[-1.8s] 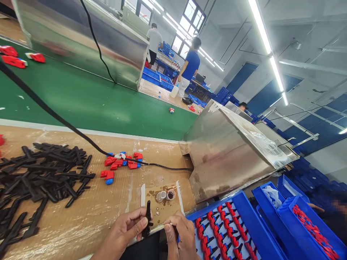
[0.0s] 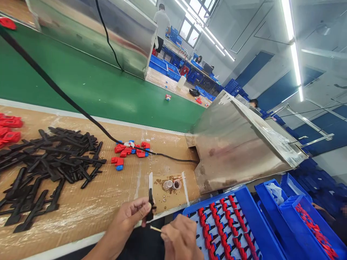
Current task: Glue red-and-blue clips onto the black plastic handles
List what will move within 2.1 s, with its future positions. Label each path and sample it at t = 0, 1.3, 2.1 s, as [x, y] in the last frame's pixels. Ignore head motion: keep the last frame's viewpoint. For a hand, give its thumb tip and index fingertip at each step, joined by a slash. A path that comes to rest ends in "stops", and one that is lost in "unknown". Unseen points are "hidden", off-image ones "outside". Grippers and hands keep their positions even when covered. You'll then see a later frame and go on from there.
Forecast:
black plastic handle: [151, 205] [138, 197] [128, 205]
thin wooden glue stick: [156, 230] [173, 217] [177, 214]
left hand: [155, 203]/[151, 214] [135, 201]/[138, 192] [129, 207]/[125, 204]
right hand: [168, 237]/[161, 239] [183, 216]/[177, 223] [187, 211]/[180, 220]

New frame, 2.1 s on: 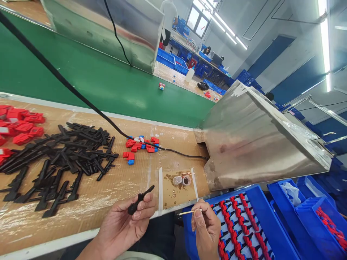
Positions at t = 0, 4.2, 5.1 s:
black plastic handle: [140, 200] [130, 200] [136, 200]
red-and-blue clip: [130, 157] [150, 220] [143, 217]
left hand: [140, 202]/[137, 199] [131, 199]/[139, 192] [136, 200]/[132, 208]
right hand: [198, 210]/[190, 218] [157, 213]/[151, 190] [147, 215]/[148, 191]

